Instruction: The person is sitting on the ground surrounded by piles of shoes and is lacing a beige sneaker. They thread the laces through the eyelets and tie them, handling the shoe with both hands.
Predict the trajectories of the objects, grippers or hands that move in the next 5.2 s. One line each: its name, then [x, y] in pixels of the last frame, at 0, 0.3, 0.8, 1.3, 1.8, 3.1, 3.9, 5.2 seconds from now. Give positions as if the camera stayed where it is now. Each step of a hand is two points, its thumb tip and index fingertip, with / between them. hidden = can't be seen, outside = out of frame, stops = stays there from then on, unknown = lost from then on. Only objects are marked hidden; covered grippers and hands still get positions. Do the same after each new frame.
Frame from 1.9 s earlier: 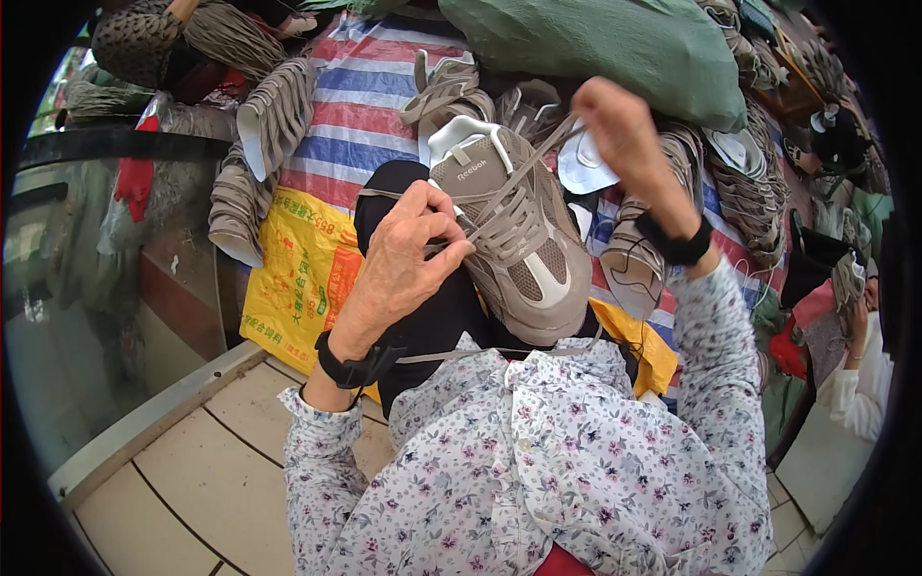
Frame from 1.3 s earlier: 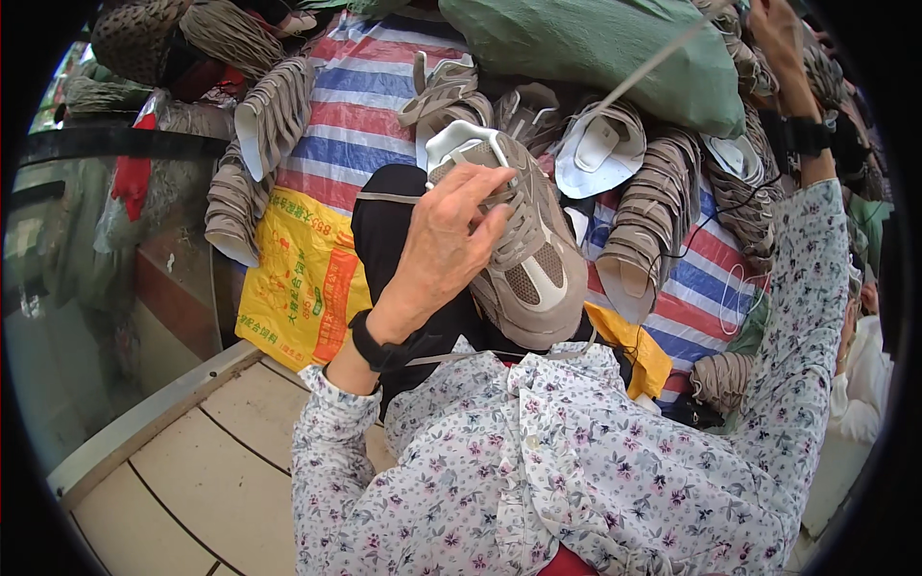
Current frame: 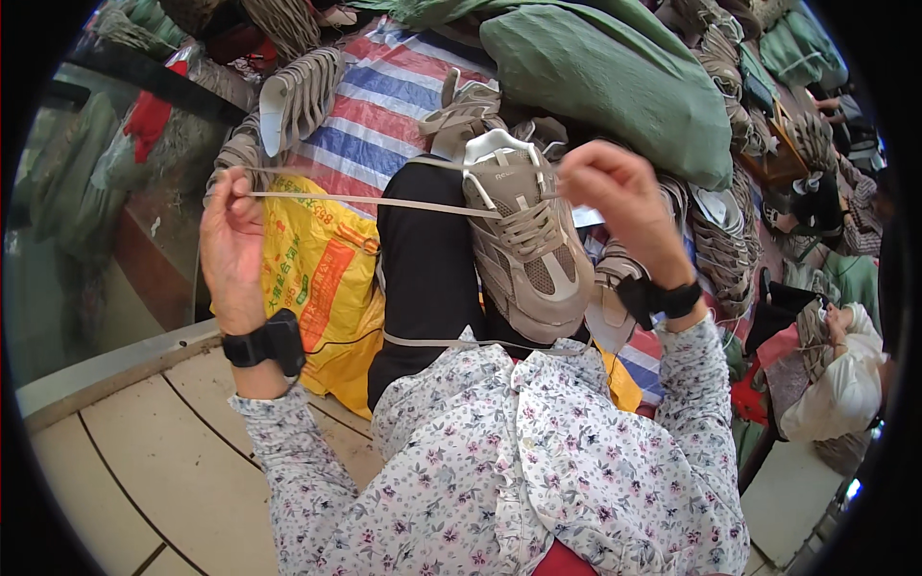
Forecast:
flat beige shoelace: [524, 223] [522, 224] [525, 226] [522, 213] [525, 220] [523, 225] [520, 222] [546, 227]
left hand: [219, 178]/[236, 168] [143, 211]/[153, 197] [101, 262]/[106, 250] [123, 259]/[128, 246] [348, 254]/[362, 253] [376, 258]/[392, 257] [466, 229]/[480, 243] [495, 204]/[495, 222]
right hand: [584, 174]/[568, 168] [762, 125]/[744, 104] [810, 193]/[806, 179] [599, 179]/[595, 172] [545, 190]/[545, 189] [541, 204]/[527, 189] [463, 369]/[455, 353] outside/[469, 571]

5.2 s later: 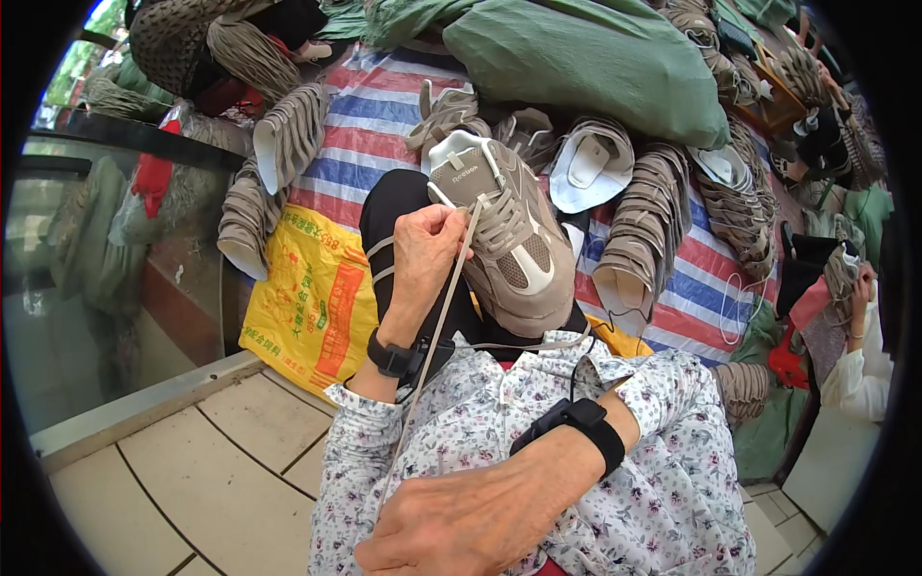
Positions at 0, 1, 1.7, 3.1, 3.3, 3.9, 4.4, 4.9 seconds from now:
left hand: [465, 209]/[471, 226] [465, 205]/[459, 214] [484, 204]/[477, 214] [476, 214]/[473, 221] stops
right hand: outside/[423, 574] [442, 573]/[437, 551] [519, 205]/[511, 191] [508, 220]/[495, 203] [507, 223]/[495, 206] [520, 198]/[505, 186] [518, 225]/[506, 210] [513, 222]/[501, 203]

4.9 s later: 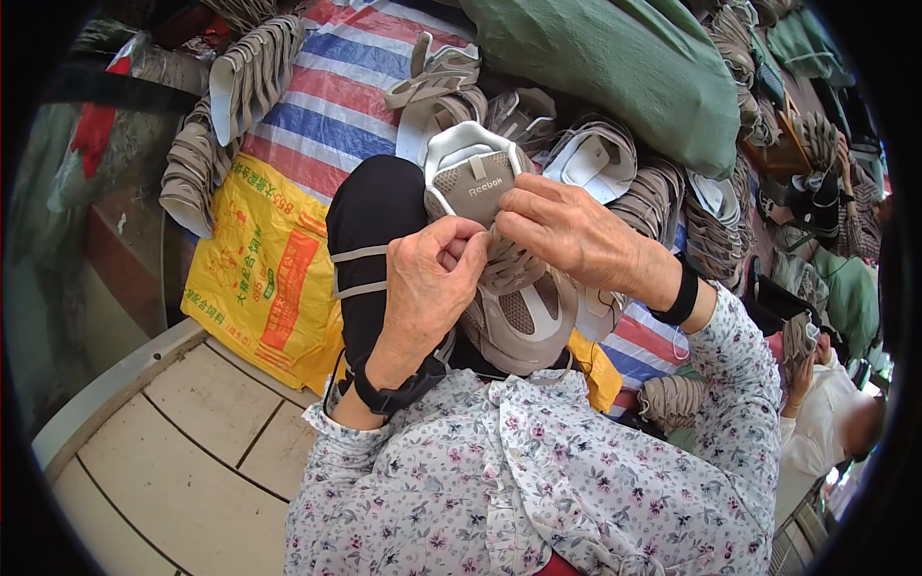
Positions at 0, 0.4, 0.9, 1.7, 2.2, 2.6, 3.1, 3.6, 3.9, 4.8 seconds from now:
flat beige shoelace: [503, 249] [504, 248] [504, 245] [503, 240] [482, 225] [505, 227] [499, 233] [502, 235] stops
left hand: [482, 235]/[480, 236] [478, 237]/[476, 234] [452, 254]/[476, 267] [470, 238]/[463, 236] [355, 188]/[349, 188] [165, 251]/[160, 246] [429, 222]/[423, 201] [467, 235]/[461, 227] [482, 241]/[472, 227] [479, 223]/[477, 208]
right hand: [523, 248]/[516, 227] [533, 228]/[529, 213] [575, 195]/[570, 186] [538, 216]/[542, 213] [584, 163]/[579, 165] [762, 177]/[759, 177] [568, 200]/[562, 186] [539, 207]/[543, 199] [537, 212]/[541, 202] [569, 206]/[569, 186]

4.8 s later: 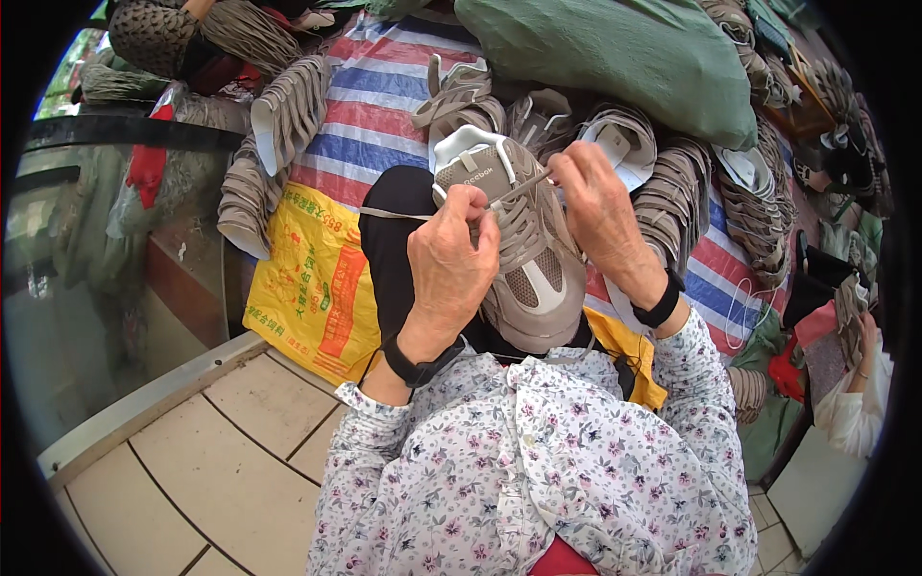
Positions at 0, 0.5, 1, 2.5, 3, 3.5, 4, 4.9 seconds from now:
left hand: [485, 213]/[478, 199] [450, 211]/[441, 221] [454, 210]/[456, 225] [449, 234]/[438, 249] [390, 266]/[399, 282] [201, 341]/[205, 337] [165, 371]/[166, 369] [418, 212]/[428, 217]
right hand: [569, 187]/[563, 168] [572, 160]/[561, 181] [555, 181]/[552, 212] [537, 164]/[537, 170] [572, 184]/[573, 186] [658, 185]/[650, 184] [721, 224]/[720, 210] [609, 181]/[603, 179]

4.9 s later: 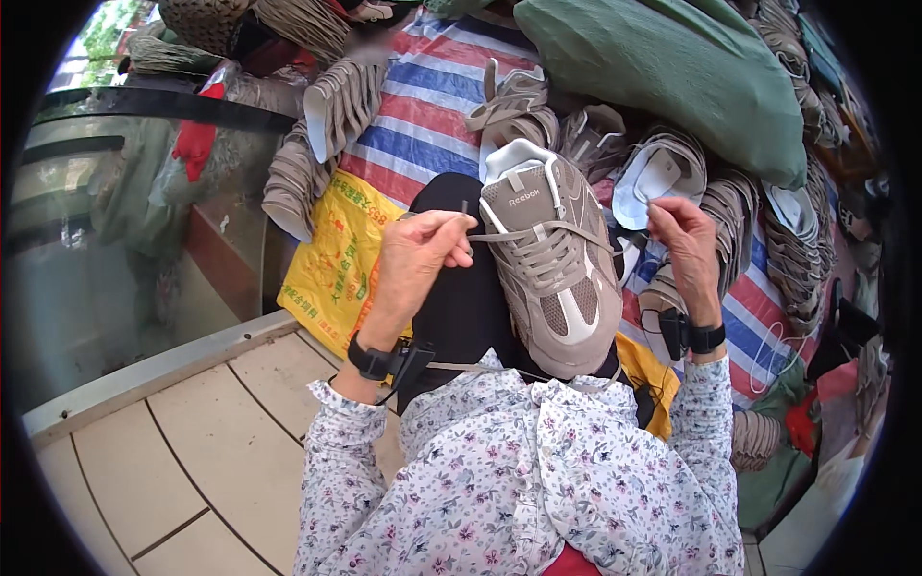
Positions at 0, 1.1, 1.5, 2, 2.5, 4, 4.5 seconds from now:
left hand: [463, 223]/[473, 228] [510, 241]/[499, 253] [507, 244]/[501, 254] [505, 249]/[504, 258] [508, 245]/[502, 252] [504, 250]/[509, 243] [541, 223]/[547, 213]
right hand: [655, 211]/[650, 208] [594, 214]/[586, 208] [578, 205]/[576, 194] [528, 233]/[519, 232] [533, 240]/[527, 232] [762, 52]/[746, 51] [608, 183]/[603, 179]

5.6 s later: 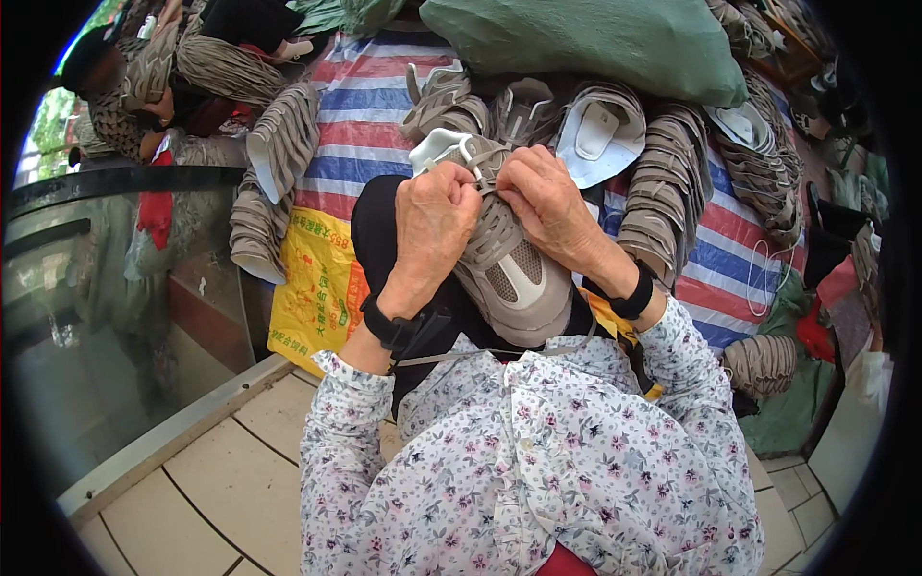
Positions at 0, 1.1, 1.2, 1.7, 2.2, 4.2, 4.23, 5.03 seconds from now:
flat beige shoelace: [491, 219] [498, 206] [500, 204] [483, 209] [454, 230] [488, 220] stops
left hand: [463, 184]/[466, 186] [251, 305]/[252, 303] [246, 310]/[247, 309] [169, 329]/[168, 328] [91, 360]/[88, 331] [436, 214]/[427, 235] [435, 214]/[427, 234] [431, 221]/[443, 235]
right hand: [508, 194]/[509, 187] [517, 148]/[516, 140] [517, 154]/[514, 147] [506, 217]/[479, 204] [494, 183]/[489, 173] [513, 160]/[506, 159] [510, 160]/[503, 160] [451, 160]/[446, 152]

